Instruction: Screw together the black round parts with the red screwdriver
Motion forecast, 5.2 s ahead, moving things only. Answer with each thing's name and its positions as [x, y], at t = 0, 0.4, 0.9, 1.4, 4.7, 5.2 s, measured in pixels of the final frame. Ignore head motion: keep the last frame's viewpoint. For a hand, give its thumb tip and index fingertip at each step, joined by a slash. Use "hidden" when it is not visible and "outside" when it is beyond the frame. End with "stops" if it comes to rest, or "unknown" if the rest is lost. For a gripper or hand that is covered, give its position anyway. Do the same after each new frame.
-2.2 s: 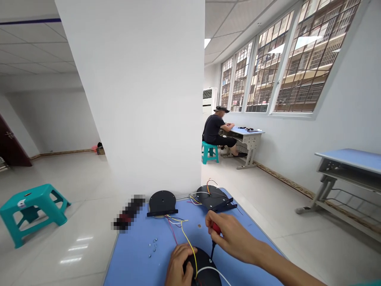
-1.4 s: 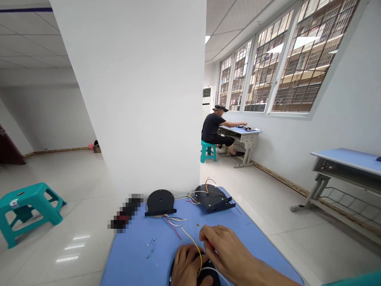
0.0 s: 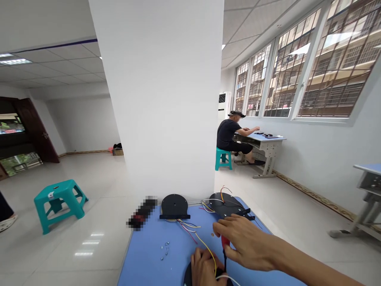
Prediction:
red screwdriver: [225, 248] [226, 247] [225, 248] [226, 247] [185, 259] [182, 265]
black round part with wires: [208, 278] [207, 277] [211, 278] outside hidden outside
left hand: [225, 276]/[227, 271] [225, 276]/[229, 272] outside/[222, 260] [226, 282]/[229, 272] unknown
right hand: [223, 240]/[222, 241] [227, 244]/[218, 243] [226, 245]/[217, 242] [222, 237]/[215, 239] [180, 269]/[173, 253] [181, 265]/[166, 258]

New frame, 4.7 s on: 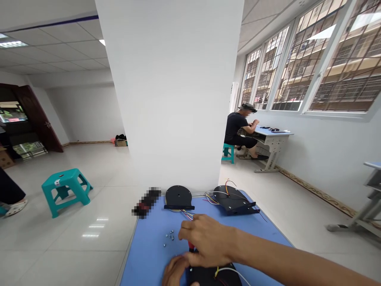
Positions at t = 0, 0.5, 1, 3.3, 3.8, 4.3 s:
red screwdriver: [192, 248] [189, 254] [194, 247] hidden outside outside
right hand: [187, 257]/[179, 242] [188, 253]/[172, 246] [196, 245]/[189, 246] outside outside outside

